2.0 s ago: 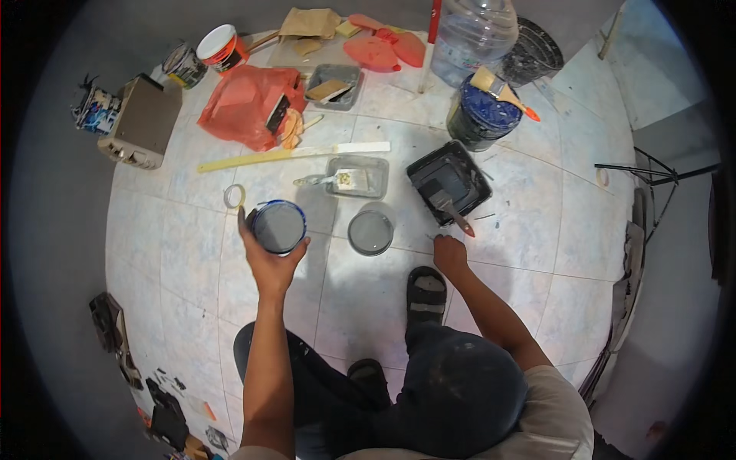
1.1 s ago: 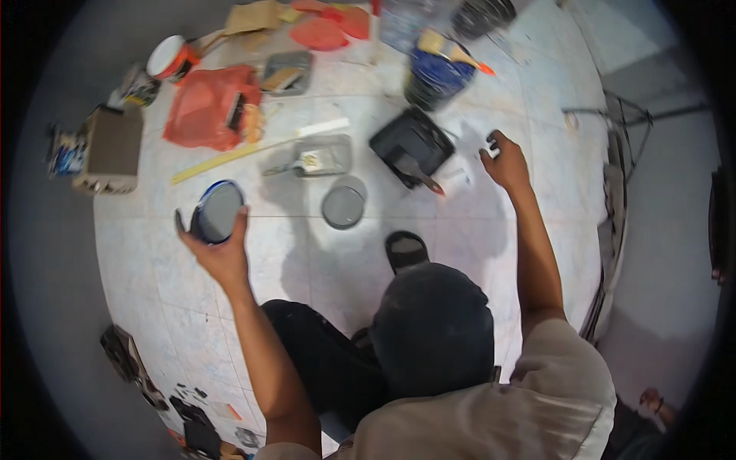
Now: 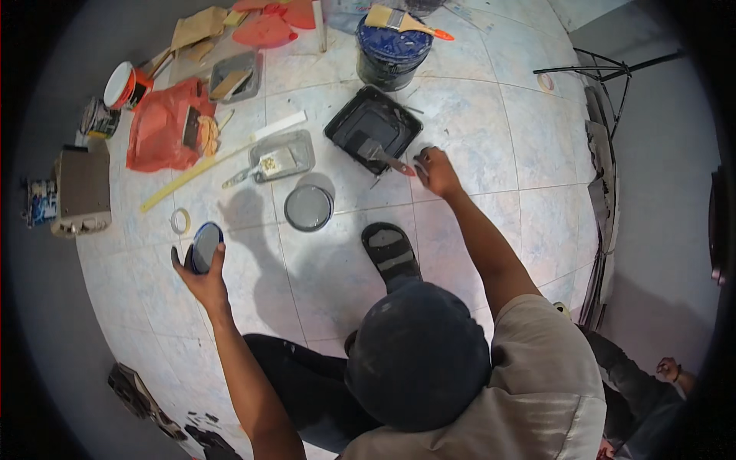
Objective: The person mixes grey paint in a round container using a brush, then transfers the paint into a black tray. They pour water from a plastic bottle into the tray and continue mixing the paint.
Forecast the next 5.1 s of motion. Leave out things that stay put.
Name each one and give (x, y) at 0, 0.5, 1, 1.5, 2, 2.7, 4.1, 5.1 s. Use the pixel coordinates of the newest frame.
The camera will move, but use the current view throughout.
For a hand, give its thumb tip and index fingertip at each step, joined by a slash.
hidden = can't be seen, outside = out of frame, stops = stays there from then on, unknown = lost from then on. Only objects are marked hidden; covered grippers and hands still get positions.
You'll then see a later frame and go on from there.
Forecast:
round blue lid coated with grey paint: (206, 247) (205, 248) (249, 226) (287, 214) (273, 223) (281, 210) (284, 199) hidden
thin paintbrush: (408, 107) (397, 121) (380, 141) (356, 173) (343, 190) (343, 174) (435, 128) (441, 134)
left hand: (219, 245)/(176, 247) (226, 253)/(172, 246) (285, 250)/(199, 208) (317, 245)/(237, 185) (308, 252)/(222, 197) (317, 239)/(233, 185) (315, 219)/(235, 179) unknown
right hand: (419, 168)/(420, 156) (404, 103)/(399, 95) (457, 105)/(462, 101) (328, 188)/(320, 175) (315, 207)/(311, 195) (345, 167)/(341, 172) (452, 131)/(448, 135) (458, 139)/(456, 143)

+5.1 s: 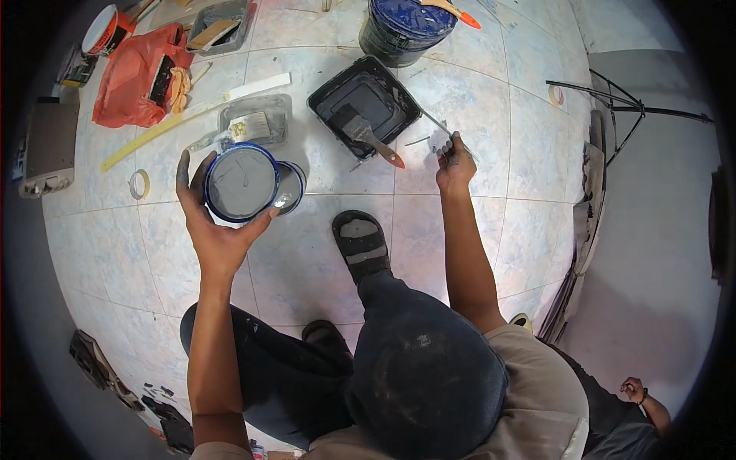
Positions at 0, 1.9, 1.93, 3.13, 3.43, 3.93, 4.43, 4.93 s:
thin paintbrush: (438, 124) (436, 115) (436, 114) (422, 99) (414, 95) (419, 92) (421, 96) (432, 103)
right hand: (456, 133)/(452, 138) (439, 111)/(436, 119) (439, 110)/(436, 119) (424, 95)/(430, 100) (417, 89)/(421, 92) (421, 88)/(425, 90) (424, 91)/(429, 96) (441, 100)/(439, 100)

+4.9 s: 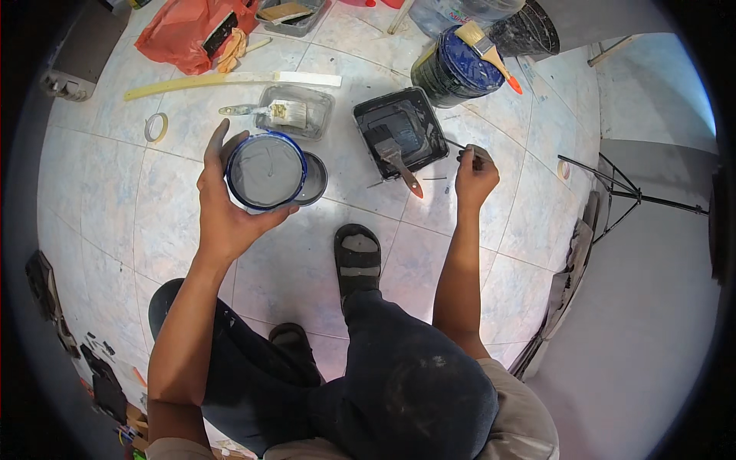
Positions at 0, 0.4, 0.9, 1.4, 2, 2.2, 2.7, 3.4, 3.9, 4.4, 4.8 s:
round blue lid coated with grey paint: (266, 170) (261, 169) (250, 163) (269, 156) (327, 148) (334, 146) (319, 138) (343, 122) (347, 124) (336, 132) (329, 132)
thin paintbrush: (461, 147) (468, 149) (467, 151) (398, 170) (432, 161) (430, 161) (397, 161) (406, 150) (412, 138) (409, 127) (383, 153)
left hand: (291, 205)/(227, 121) (286, 205)/(222, 122) (276, 195)/(210, 121) (285, 205)/(221, 101) (328, 212)/(300, 70) (333, 212)/(308, 67) (323, 205)/(294, 63) (341, 192)/(323, 44) (338, 185)/(337, 53) (330, 191)/(326, 61) (322, 192)/(326, 66)
right hand: (470, 147)/(467, 147) (470, 151)/(469, 149) (473, 158)/(476, 154) (420, 169)/(416, 155) (426, 172)/(433, 155) (419, 174)/(426, 157) (394, 160)/(398, 144) (402, 150)/(408, 136) (423, 144)/(420, 132) (416, 137)/(418, 125) (381, 156)/(383, 142)

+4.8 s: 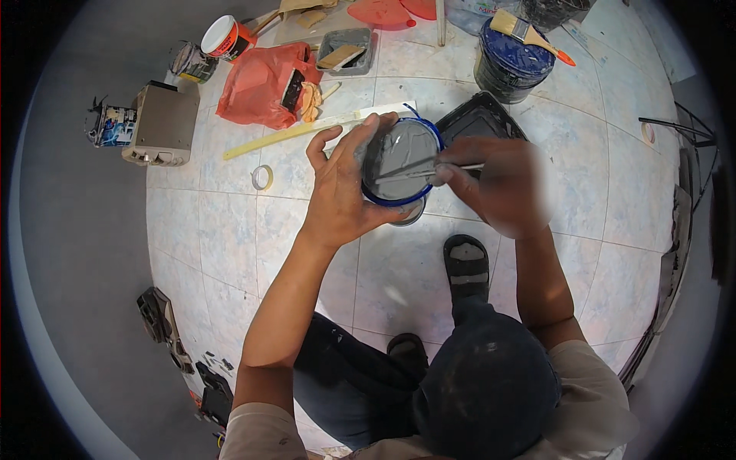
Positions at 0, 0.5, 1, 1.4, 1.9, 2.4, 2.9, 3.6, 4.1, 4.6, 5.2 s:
round blue lid coated with grey paint: (401, 162) (396, 158) (382, 162) (372, 179) (366, 187) (376, 196) (382, 185) (384, 200) (386, 197) (381, 194) (378, 198)
thin paintbrush: (446, 170) (448, 170) (441, 168) (431, 179) (429, 202) (432, 203) (425, 201) (430, 224) (426, 225) (423, 218) (421, 216)
left hand: (412, 211)/(376, 114) (399, 203)/(370, 101) (387, 207)/(356, 108) (380, 216)/(349, 112) (382, 215)/(337, 124) (383, 221)/(359, 139) (391, 206)/(361, 128) (403, 224)/(375, 171) (404, 210)/(382, 175) (365, 177)/(378, 175) (365, 163)/(387, 182)
right hand: (444, 173)/(444, 161) (441, 177)/(438, 166) (434, 173)/(434, 161) (421, 185)/(421, 173) (428, 207)/(426, 197) (426, 208)/(426, 202) (421, 205)/(422, 196) (431, 230)/(429, 218) (427, 232)/(425, 219) stops

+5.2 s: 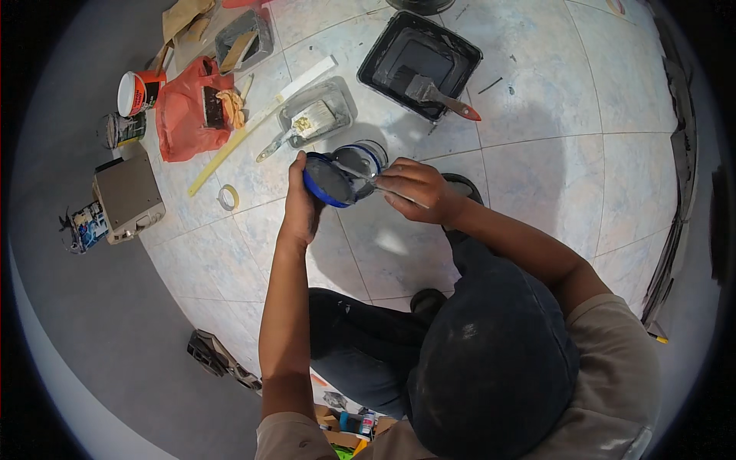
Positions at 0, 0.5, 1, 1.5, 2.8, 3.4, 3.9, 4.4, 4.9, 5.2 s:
round blue lid coated with grey paint: (328, 181) (326, 177) (318, 183) (314, 185) (330, 182) (334, 183) (329, 175) (328, 168) stops
thin paintbrush: (376, 184) (418, 156) (410, 164) (415, 165) (371, 183) (371, 161) (364, 151) (374, 159) (385, 158) (386, 164)
left hand: (296, 153)/(331, 158) (298, 154)/(316, 165) (287, 165)/(311, 164) (281, 175)/(309, 162) (315, 179)/(321, 145) (336, 188)/(330, 145) (327, 185)/(321, 137) (326, 180)/(319, 132) (324, 176)/(316, 127) (326, 173)/(318, 127)
right hand: (385, 197)/(378, 184) (415, 150)/(416, 159) (414, 168)/(412, 162) (422, 173)/(417, 164) (372, 191)/(362, 178) (370, 169)/(367, 158) (359, 161)/(362, 154) (368, 171)/(369, 165) (376, 170)/(376, 163) (377, 172)/(377, 165)

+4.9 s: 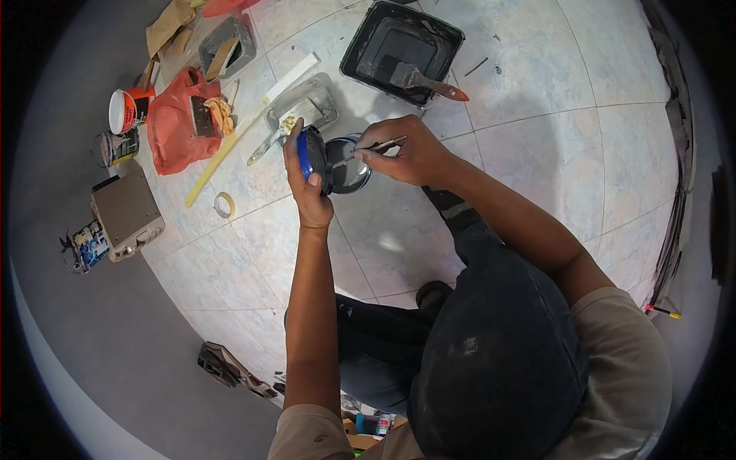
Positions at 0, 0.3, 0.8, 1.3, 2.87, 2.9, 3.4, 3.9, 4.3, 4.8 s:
round blue lid coated with grey paint: (314, 160) (315, 159) (311, 160) (305, 165) (312, 155) (313, 157) (321, 161) (330, 161) (332, 157) (334, 163)
thin paintbrush: (373, 147) (374, 153) (368, 152) (362, 169) (377, 182) (377, 181) (376, 173) (376, 174) (390, 172) (384, 172)
left hand: (311, 170)/(301, 123) (313, 167)/(303, 123) (302, 167)/(296, 125) (293, 173)/(290, 131) (297, 156)/(296, 122) (298, 156)/(298, 124) (293, 155)/(305, 142) (309, 155)/(315, 135) (322, 153)/(312, 129) (324, 167)/(314, 134)
right hand: (364, 160)/(363, 153) (366, 162)/(365, 155) (365, 162)/(362, 153) (359, 176)/(351, 165) (380, 182)/(370, 171) (380, 184)/(370, 173) (384, 189)/(374, 178) (379, 181)/(374, 170) (388, 177)/(382, 164) (386, 177)/(380, 166)

